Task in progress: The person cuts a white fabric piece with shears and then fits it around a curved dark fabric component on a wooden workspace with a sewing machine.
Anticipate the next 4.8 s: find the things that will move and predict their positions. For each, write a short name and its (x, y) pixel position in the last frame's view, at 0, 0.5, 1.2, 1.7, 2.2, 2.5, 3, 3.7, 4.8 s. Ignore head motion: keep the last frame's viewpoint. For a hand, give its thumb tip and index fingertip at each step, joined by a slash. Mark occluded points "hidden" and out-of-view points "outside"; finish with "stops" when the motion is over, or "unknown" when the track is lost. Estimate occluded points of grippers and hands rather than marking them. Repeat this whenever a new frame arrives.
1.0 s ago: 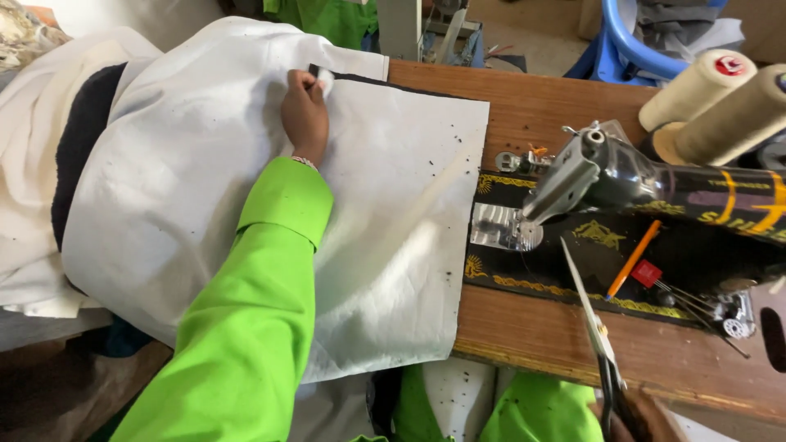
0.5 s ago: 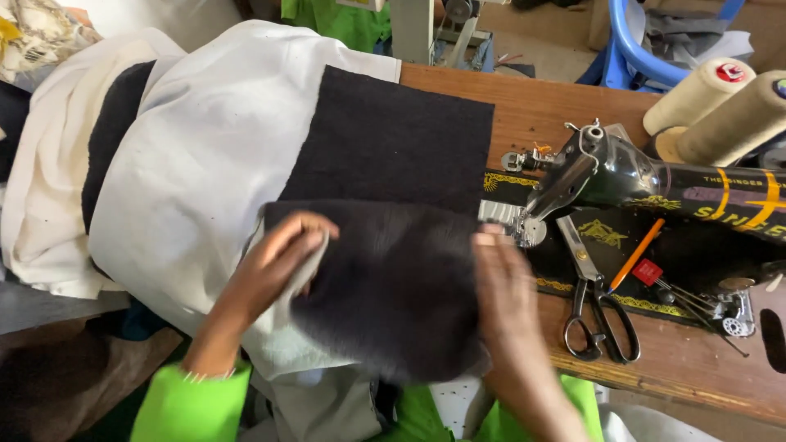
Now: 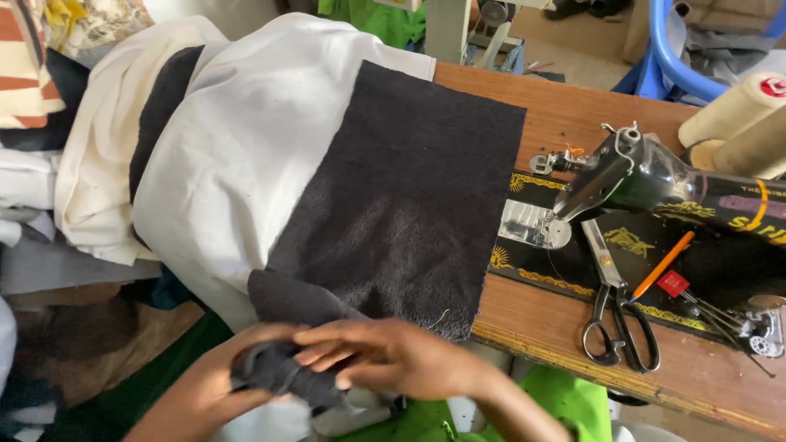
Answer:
white and black cut fabric piece: (301, 344) (279, 410) hidden hidden hidden hidden hidden hidden hidden
black and white cut fabric piece: (399, 203) (378, 217) (392, 350) (447, 409) (424, 438) outside (431, 407) (427, 386) (392, 380)
large white fabric with dark backing: (239, 160) (239, 160) (239, 160) (294, 172) (295, 164) (349, 182) (353, 159) (352, 157) (342, 163)
left hand: (286, 373)/(303, 333) (91, 370)/(105, 356) (402, 356)/(412, 335) (324, 314)/(296, 287) (330, 245)/(321, 254) (382, 371)/(399, 362) (351, 254)/(366, 250) (436, 254)/(421, 252) (411, 299)/(405, 286)
right hand: (338, 378)/(296, 339) (455, 185)/(480, 152) (453, 352)/(456, 258) (526, 401)/(520, 371) (476, 414)/(478, 405) (460, 403)/(448, 390) (453, 351)/(447, 347) (420, 322)/(409, 311) (346, 347)/(323, 330)

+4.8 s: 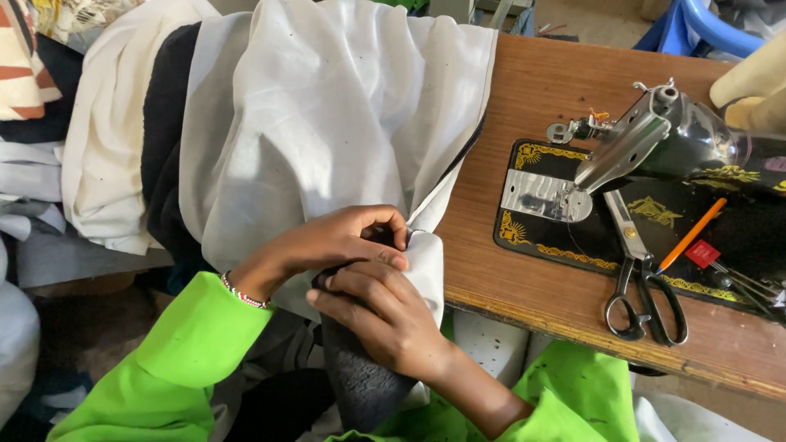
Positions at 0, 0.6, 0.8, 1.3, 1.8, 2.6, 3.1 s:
black and white cut fabric piece: (381, 338) (358, 290) (350, 280) (371, 278) (393, 278) (415, 350) (408, 347)
large white fabric with dark backing: (332, 129) (336, 107) (333, 106) (331, 113) (322, 121) (303, 137) (313, 139)
left hand: (405, 262)/(399, 251) (371, 218)/(364, 207) (356, 203)/(351, 190) (380, 199)/(373, 189) (398, 190)/(410, 201) (448, 230)/(428, 236) (422, 256)/(420, 257)
right hand: (338, 310)/(313, 293) (408, 250)/(415, 231) (396, 257)/(400, 237) (430, 295)/(446, 251) (319, 305)/(283, 296) (436, 301)/(439, 311) (419, 286)/(426, 282)

